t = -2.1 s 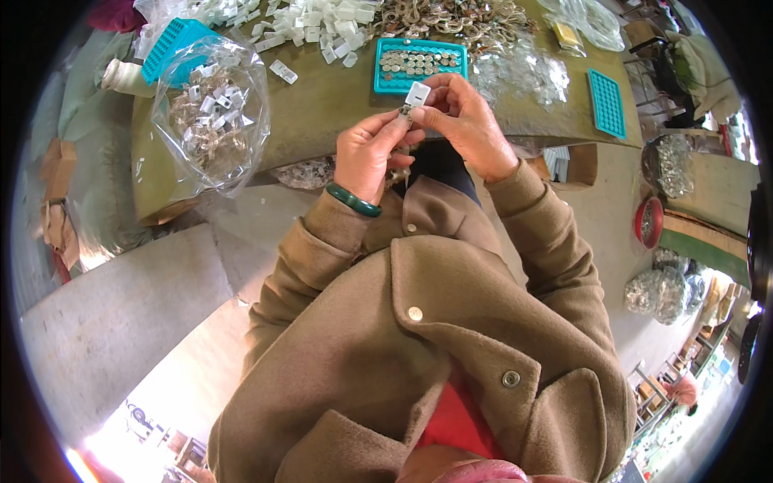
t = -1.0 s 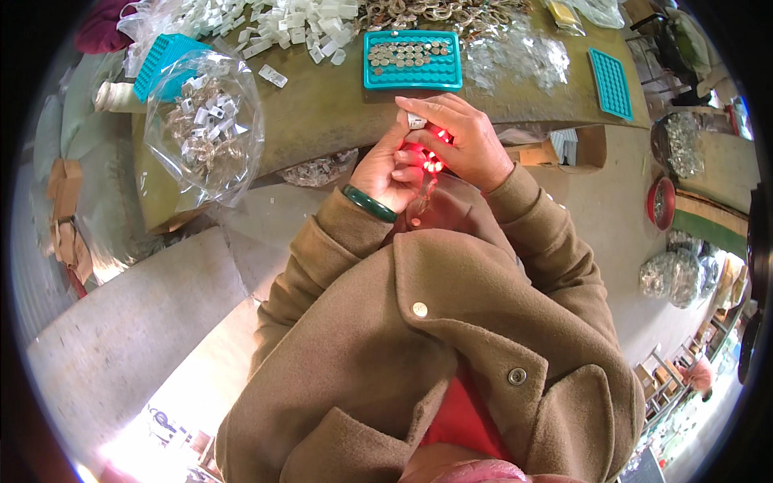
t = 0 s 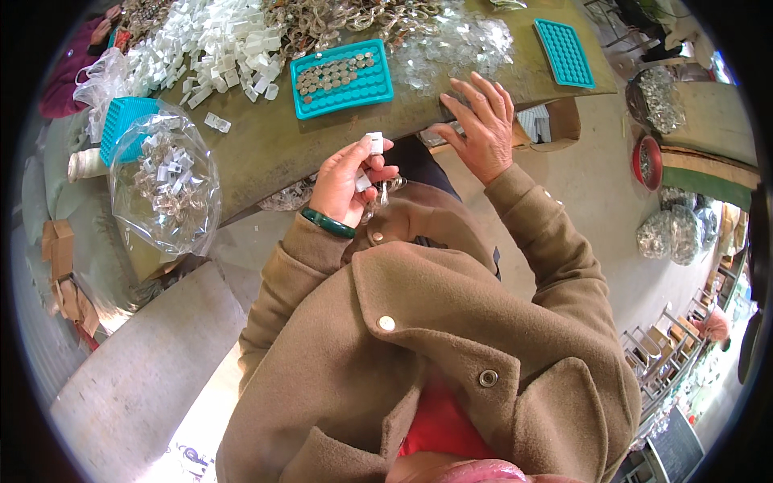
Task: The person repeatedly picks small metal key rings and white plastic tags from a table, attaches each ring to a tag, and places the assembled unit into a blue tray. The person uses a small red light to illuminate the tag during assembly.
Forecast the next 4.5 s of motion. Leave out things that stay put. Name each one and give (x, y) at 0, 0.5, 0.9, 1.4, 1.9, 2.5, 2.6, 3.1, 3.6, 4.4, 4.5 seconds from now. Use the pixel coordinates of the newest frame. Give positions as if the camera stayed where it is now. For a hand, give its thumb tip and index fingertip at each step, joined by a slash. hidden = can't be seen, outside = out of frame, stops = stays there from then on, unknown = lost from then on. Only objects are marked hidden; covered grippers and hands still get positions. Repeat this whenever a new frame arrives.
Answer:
white plastic battery case: (374, 142) (380, 143) (366, 146) (362, 160) (365, 166) (192, 143) hidden hidden hidden hidden hidden
coiled wire LED string: (389, 186) (390, 185) (381, 186) (370, 196) (371, 189) hidden hidden hidden hidden hidden hidden
coiled wire LED string: hidden hidden hidden hidden hidden hidden hidden (381, 8) (370, 52) (348, 169) (352, 169)
white plastic battery case: (362, 182) (366, 183) (357, 188) (347, 195) (350, 193) hidden hidden hidden hidden hidden hidden
left hand: (365, 138)/(386, 143) (362, 136)/(387, 144) (346, 137)/(375, 147) (347, 147)/(363, 158) (355, 154)/(365, 160) (198, 138)/(203, 133) (170, 148)/(167, 141) (295, 104)/(311, 94) (300, 97)/(310, 97) (330, 157)/(334, 157) (331, 154)/(335, 154)
right hand: (438, 127)/(446, 101) (431, 115)/(426, 110) (380, 130)/(376, 132) (375, 156)/(368, 150) (377, 160)/(373, 154) (386, 10)/(385, 14) (376, 2)/(381, 3) (390, 8)/(390, 8) (329, 107)/(330, 95) (341, 140)/(341, 113) (341, 143)/(345, 126)

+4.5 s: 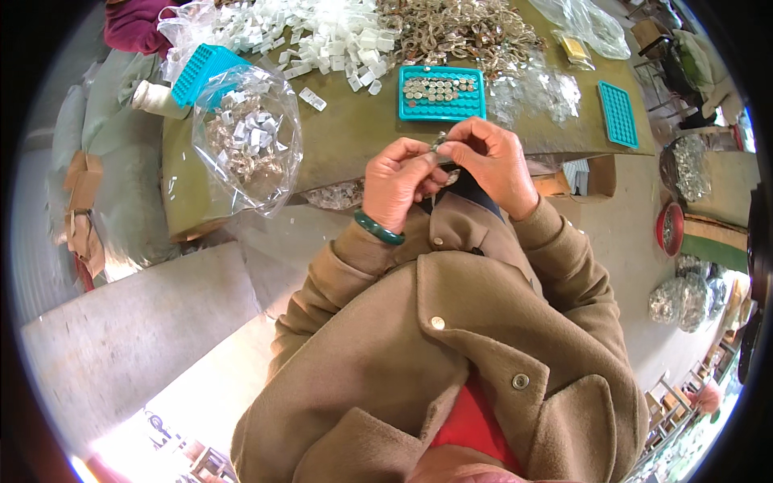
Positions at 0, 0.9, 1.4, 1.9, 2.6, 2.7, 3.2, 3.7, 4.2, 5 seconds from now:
coiled wire LED string: (446, 173) (458, 170) (459, 176) (458, 182) (451, 187) (449, 190) (438, 195) (394, 172) (418, 190) (420, 190)
white plastic battery case: hidden hidden hidden hidden hidden hidden hidden (372, 156) (402, 141) (397, 133)
left hand: (430, 155)/(431, 156) (397, 120)/(399, 116) (351, 158)/(348, 162) (355, 101)/(333, 79) (355, 68)/(339, 70) (355, 69)/(343, 71) (299, 66)/(318, 70) (375, 155)/(361, 149) (390, 156)/(395, 140) (395, 154)/(393, 134)
right hand: (443, 148)/(449, 134) (455, 141)/(458, 138) (453, 148)/(458, 145) (452, 157)/(456, 156) (442, 164)/(446, 163) (438, 166)/(442, 166) (427, 171)/(431, 168) (388, 149)/(392, 145) (408, 155)/(411, 154) (410, 156)/(412, 157)

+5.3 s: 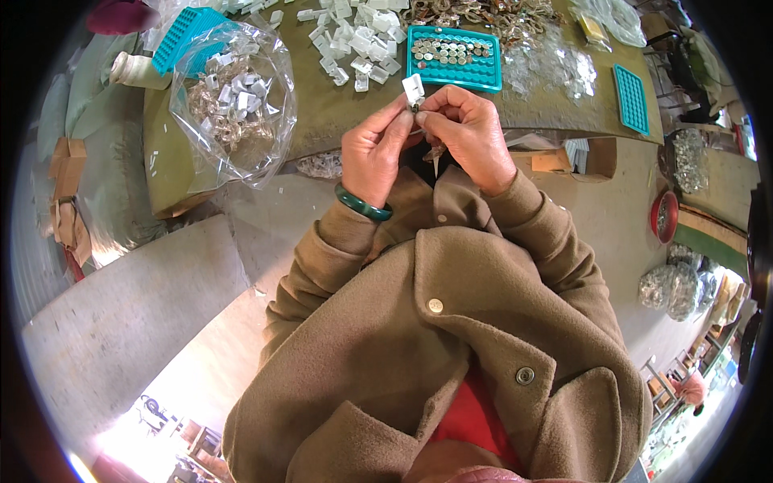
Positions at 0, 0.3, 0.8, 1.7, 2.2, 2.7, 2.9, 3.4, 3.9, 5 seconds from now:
coiled wire LED string: (435, 153) (439, 154) (442, 148) (445, 137) (444, 129) (434, 137) (426, 133) (428, 127) (445, 131) (458, 152)
white plastic battery case: (414, 94) (406, 101) (407, 100) (427, 88) (423, 79) (426, 87) (412, 85) (408, 79) (431, 83) (451, 111)
left hand: (408, 115)/(409, 97) (405, 111)/(407, 107) (396, 102)/(405, 98) (429, 101)/(436, 96) (422, 94)/(431, 89) (420, 106)/(426, 97) (404, 96)/(412, 94) (403, 90)/(410, 90) (427, 102)/(432, 96) (428, 111)/(447, 114)
right hand: (422, 117)/(422, 116) (425, 125)/(424, 114) (441, 121)/(441, 114) (463, 67)/(461, 57) (455, 74)/(456, 64) (440, 104)/(436, 97) (437, 88)/(431, 77) (437, 69)/(429, 63) (445, 95)/(440, 89) (455, 94)/(433, 97)

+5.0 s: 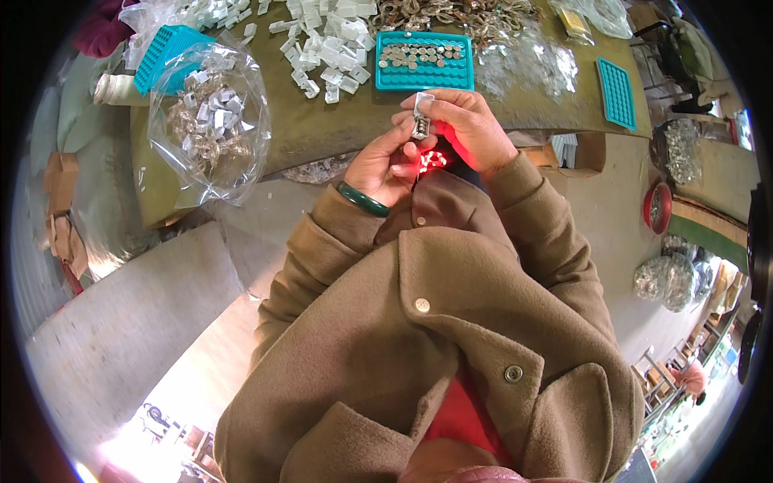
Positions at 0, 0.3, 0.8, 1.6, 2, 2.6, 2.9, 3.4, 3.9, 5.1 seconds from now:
coiled wire LED string: (430, 159) (421, 157) (444, 175) (433, 182) (439, 176) (431, 180) (428, 176) (440, 161) (435, 154) hidden
white plastic battery case: (422, 117) (411, 118) (441, 141) (446, 135) (449, 131) (443, 131) (441, 131) (451, 121) hidden (398, 134)
left hand: (398, 119)/(418, 121) (389, 107)/(408, 118) (426, 128)/(442, 143) (437, 131)/(453, 139) (435, 123)/(453, 135) (428, 125)/(444, 140) (429, 125)/(440, 136) (447, 123)/(451, 124) (446, 108)/(458, 114) (425, 128)/(422, 120)
right hand: (423, 101)/(403, 104) (417, 132)/(401, 103) (443, 154)/(443, 119) (478, 136)/(481, 122) (473, 129)/(474, 127) (453, 130)/(452, 124) (456, 132)/(455, 125) (485, 95)/(482, 92) (488, 46)/(492, 56) (453, 107)/(445, 99)

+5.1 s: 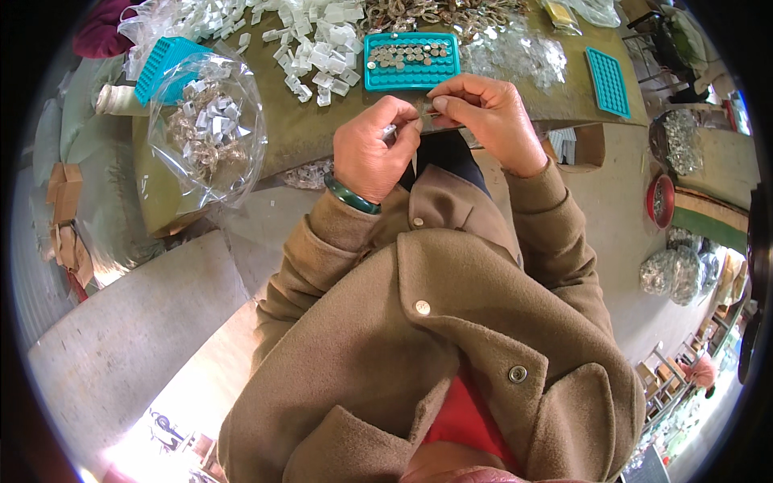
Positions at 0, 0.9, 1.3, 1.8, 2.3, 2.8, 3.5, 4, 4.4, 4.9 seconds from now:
coiled wire LED string: hidden hidden hidden (331, 166) (352, 171) (378, 158) (373, 174) (379, 175) (388, 189) (407, 173)
white plastic battery case: (388, 132) hidden hidden hidden hidden hidden hidden (345, 151) (348, 149) (394, 142)
coiled wire LED string: (432, 114) (420, 108) (401, 153) (371, 147) (391, 147) (393, 147) (391, 147) (403, 143) (401, 141) (420, 138)
white plastic battery case: hidden (322, 95) (323, 99) (308, 99) (370, 104) (369, 94) (372, 95) (352, 104) (363, 104) (403, 96)
left hand: (414, 125)/(410, 117) (401, 128)/(403, 124) (334, 100)/(315, 100) (309, 111)/(312, 110) (361, 120)/(363, 105) (366, 118)/(363, 98) (369, 115)/(369, 99) (349, 111)/(360, 105) (350, 113)/(364, 107) (402, 112)/(409, 107)
right hand: (439, 103)/(432, 95) (429, 106)/(428, 104) (398, 127)/(403, 125) (359, 116)/(363, 115) (383, 113)/(383, 110) (387, 113)/(388, 116) (379, 116)/(382, 115) (391, 122)/(397, 112) (398, 122)/(405, 115) (461, 56)/(460, 52)

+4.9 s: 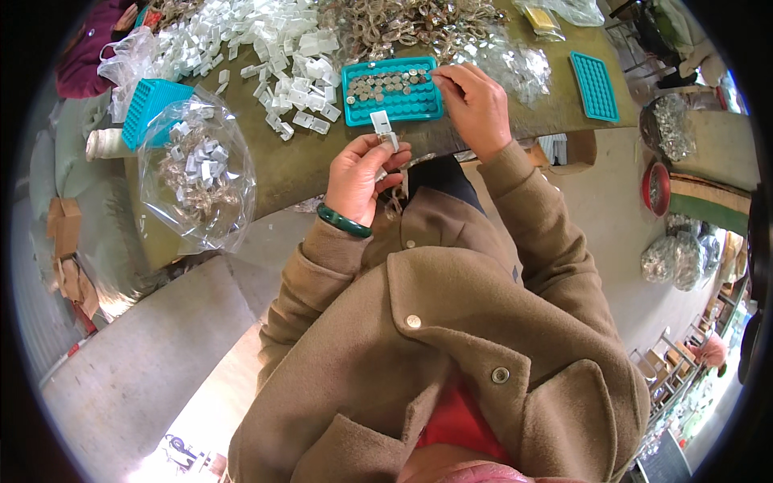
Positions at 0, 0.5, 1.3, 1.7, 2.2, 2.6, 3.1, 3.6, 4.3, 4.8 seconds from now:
coiled wire LED string: (395, 205) (400, 197) (402, 184) (400, 188) (401, 189) (390, 188) (398, 195) (402, 200) (419, 214) (429, 229)
white plastic battery case: (380, 175) hidden hidden hidden hidden hidden hidden hidden (393, 185) (396, 187)
coiled wire LED string: (405, 170) (423, 166) (422, 152) (423, 155) (416, 161) (416, 161) (416, 162) (420, 169) (425, 179) (421, 187)
white plastic battery case: (384, 130) (399, 125) (394, 110) (398, 111) (394, 113) (384, 113) (393, 117) (399, 130) (410, 147) (412, 154)
left hand: (386, 145)/(393, 138) (400, 142)/(408, 137) (394, 129)/(405, 124) (399, 130)/(406, 122) (392, 131)/(397, 124) (382, 123)/(392, 128) (395, 138)/(402, 130) (396, 147)/(400, 132) (393, 151)/(406, 146) (386, 150)/(403, 145)
right hand: (441, 81)/(439, 76) (427, 84)/(430, 81) (427, 77)/(426, 71) (414, 120)/(418, 109) (412, 125)/(406, 118) (410, 92)/(407, 86) (414, 123)/(408, 115) (409, 137)/(416, 126) (416, 134)/(396, 141) (417, 147)/(398, 140)

